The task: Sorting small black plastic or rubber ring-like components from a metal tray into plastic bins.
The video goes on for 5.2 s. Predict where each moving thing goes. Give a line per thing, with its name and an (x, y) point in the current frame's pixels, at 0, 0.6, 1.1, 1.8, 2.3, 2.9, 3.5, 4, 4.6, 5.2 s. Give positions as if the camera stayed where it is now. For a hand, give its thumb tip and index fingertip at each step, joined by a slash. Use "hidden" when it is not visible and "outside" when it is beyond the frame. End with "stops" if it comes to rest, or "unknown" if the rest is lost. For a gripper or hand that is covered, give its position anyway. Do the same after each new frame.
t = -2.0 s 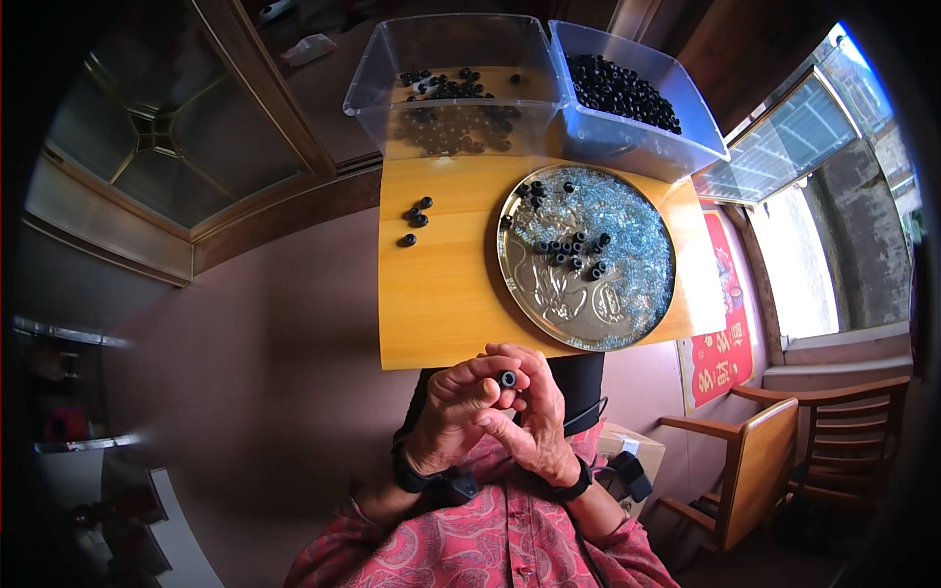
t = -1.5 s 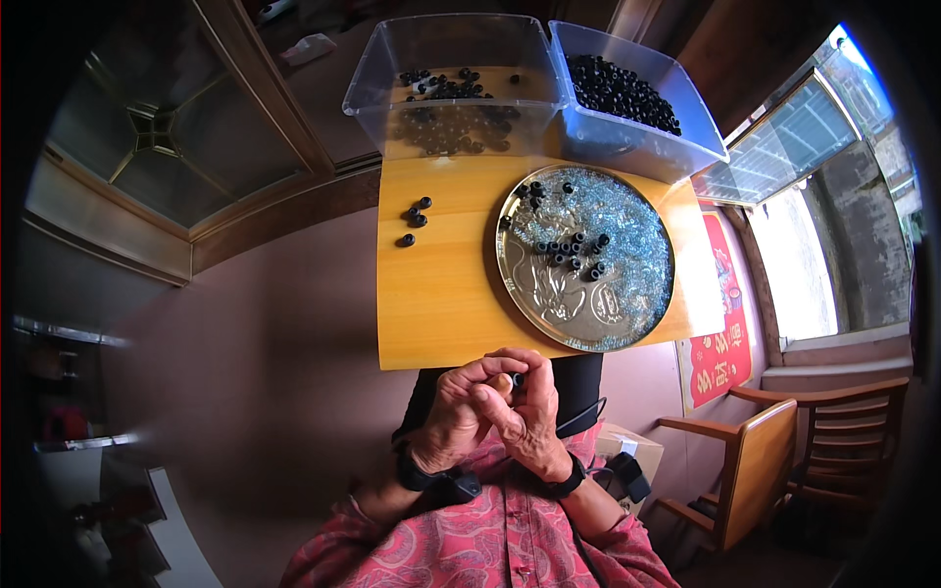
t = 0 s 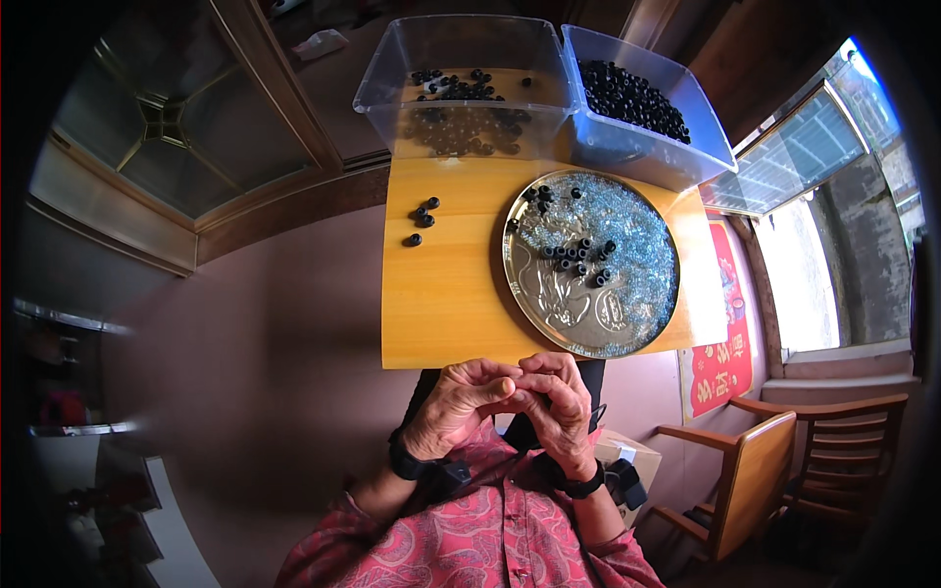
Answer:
black plastic bead-shaped ring: hidden (509, 375) (510, 377) (515, 376) (519, 371) (513, 361) (522, 339) (527, 295) hidden hidden
small black ring cap: hidden (518, 377) (519, 376) (522, 377) (527, 370) (523, 362) (530, 340) hidden hidden hidden
left hand: (501, 383)/(518, 371) (507, 388)/(513, 361) (507, 387)/(508, 366) (516, 387)/(517, 364) (521, 381)/(523, 353) (516, 374)/(519, 351) (523, 349)/(527, 330) (527, 299)/(533, 288) (529, 301)/(537, 293) (535, 315)/(537, 300)
right hand: (508, 396)/(514, 379) (525, 384)/(529, 371) (525, 382)/(532, 367) (528, 383)/(532, 371) (530, 380)/(536, 364) (530, 374)/(535, 357) (535, 350)/(541, 335) (536, 305)/(541, 295) (546, 309)/(542, 303) (545, 298)/(545, 270)

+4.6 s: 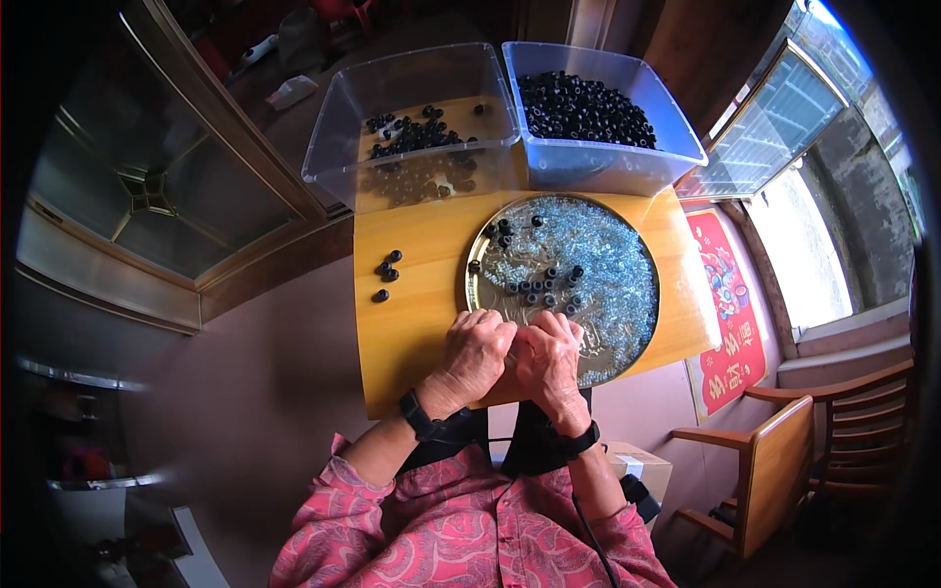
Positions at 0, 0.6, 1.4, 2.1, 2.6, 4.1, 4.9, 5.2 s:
left hand: (503, 338)/(510, 329) (511, 351)/(511, 336) (505, 356)/(501, 343) (519, 347)/(514, 335) (512, 344)/(505, 330) (498, 336)/(504, 322) (503, 342)/(504, 315) (501, 348)/(495, 316)
right hand: (522, 343)/(517, 338) (512, 337)/(509, 308) (496, 336)/(473, 322) (484, 347)/(468, 326) (481, 344)/(461, 323) (505, 333)/(512, 331) (516, 333)/(515, 322) (523, 333)/(520, 322)

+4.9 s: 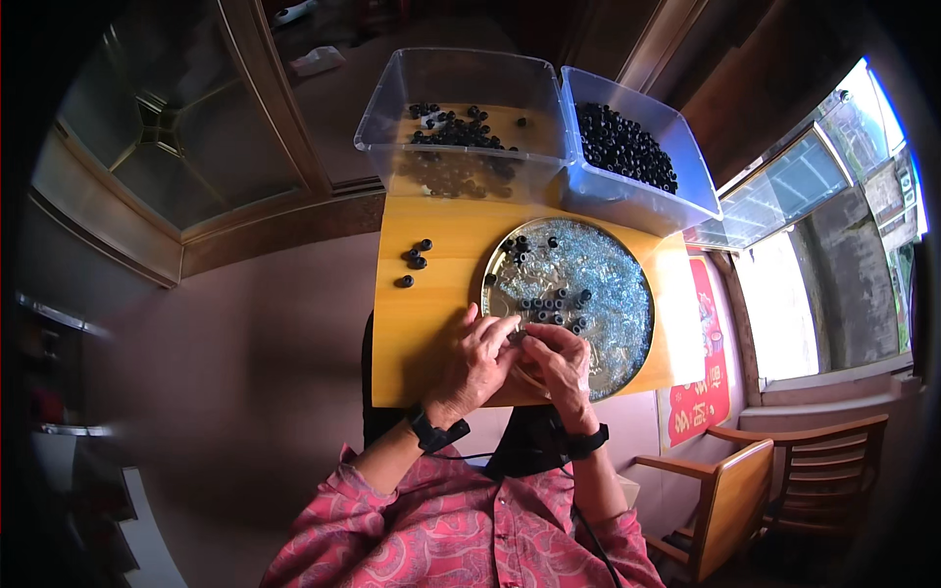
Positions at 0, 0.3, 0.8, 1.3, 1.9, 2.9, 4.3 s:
black plastic bead-shaped ring: (516, 337) (517, 340) (504, 364) (490, 363) (484, 366) (536, 380) (514, 393)
small black ring cap: hidden (526, 338) (513, 335) (513, 335) (520, 349) (544, 380) (674, 384)
left hand: (510, 347)/(519, 321) (510, 352)/(512, 321) (503, 371)/(505, 350) (492, 375)/(494, 353) (481, 370)/(492, 353) (521, 381)/(536, 369) (503, 386)/(520, 377)
right hand: (527, 340)/(525, 330) (534, 341)/(531, 330) (516, 365)/(513, 364) (518, 362)/(519, 353) (522, 358)/(525, 344) (544, 386)/(545, 374) (670, 393)/(675, 380)

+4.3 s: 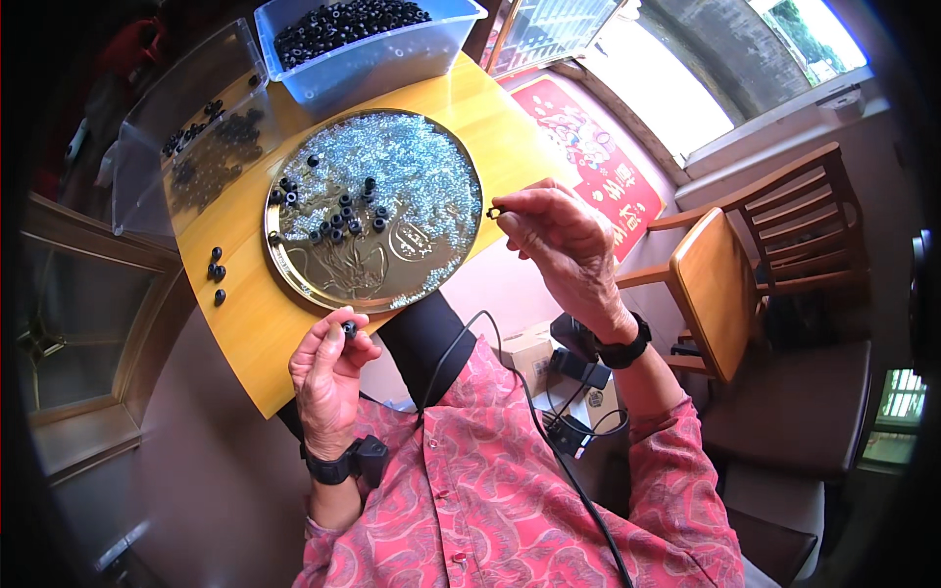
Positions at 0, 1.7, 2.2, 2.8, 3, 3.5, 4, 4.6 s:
black plastic bead-shaped ring: (348, 329) (348, 367) (349, 368) (333, 339) (335, 343) (337, 342) stops
small black ring cap: (494, 213) (597, 255) (444, 300) (346, 330) stops
left hand: (331, 331)/(346, 309) (330, 368)/(339, 345) (336, 369)/(346, 350) (319, 347)/(330, 325) (325, 351)/(329, 329) (330, 349)/(333, 331) stops
right hand: (502, 225)/(499, 207) (598, 266)/(599, 250) (454, 306)/(449, 292) (359, 333)/(352, 325) (356, 337)/(350, 328) stops

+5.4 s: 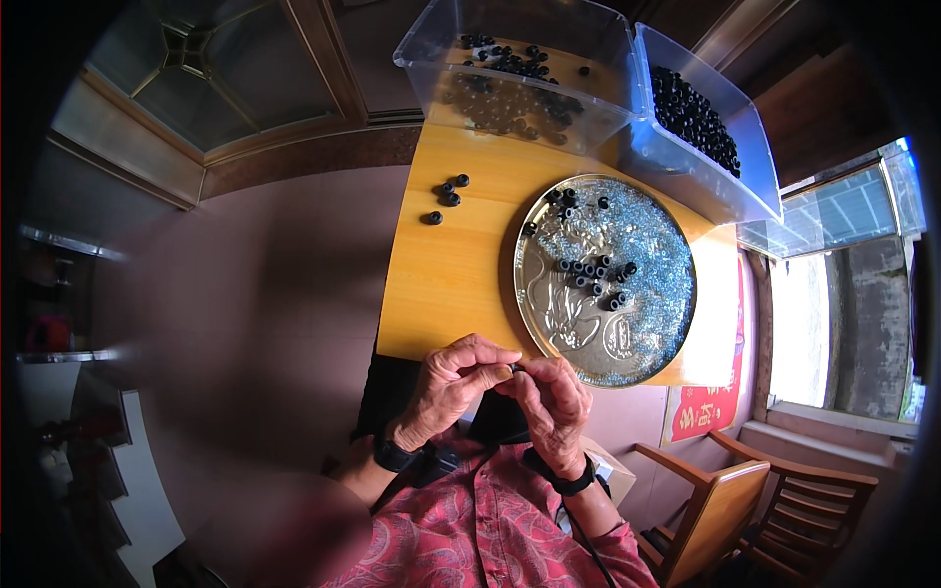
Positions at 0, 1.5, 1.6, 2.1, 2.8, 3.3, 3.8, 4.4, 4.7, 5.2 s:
left hand: (506, 372)/(514, 357) (467, 366)/(487, 350) (467, 373)/(487, 353) (473, 380)/(487, 357) (486, 397)/(490, 379) (477, 391)/(484, 372) (479, 384)/(486, 364) (484, 383)/(489, 363) (482, 381)/(491, 359) (476, 374)/(487, 363)
right hand: (517, 378)/(523, 363) (487, 367)/(488, 365) (486, 370)/(488, 369) (488, 375)/(488, 370) (476, 382)/(457, 359) (483, 376)/(465, 363) (485, 369)/(470, 358) (483, 365)/(467, 358) (483, 361)/(467, 353) (515, 340)/(489, 335)

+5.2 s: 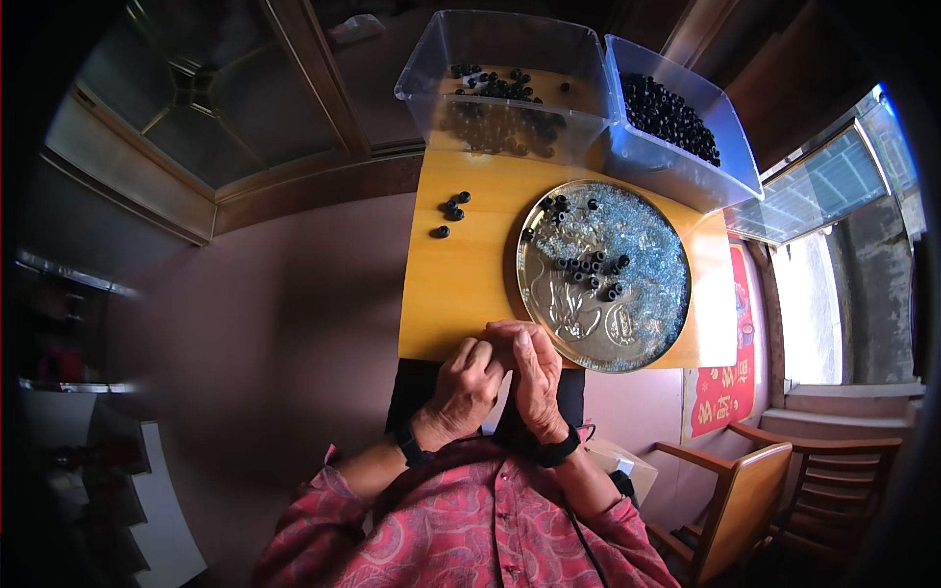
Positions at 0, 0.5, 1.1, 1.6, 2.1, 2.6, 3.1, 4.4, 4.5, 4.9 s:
left hand: (490, 372)/(499, 360) (484, 370)/(492, 356) (481, 353)/(483, 340) (470, 347)/(473, 335) (482, 345)/(481, 333) (502, 327)/(500, 317) (502, 331)/(500, 320) (502, 337)/(503, 323) (502, 337)/(502, 324) (510, 346)/(508, 329)
right hand: (522, 334)/(498, 333) (489, 350)/(487, 337) (549, 364)/(551, 350) (500, 371)/(493, 355) (526, 357)/(527, 346) (591, 320)/(594, 312) (635, 321)/(637, 311) (664, 141)/(662, 121) (660, 140)/(658, 119) (638, 143)/(654, 107)

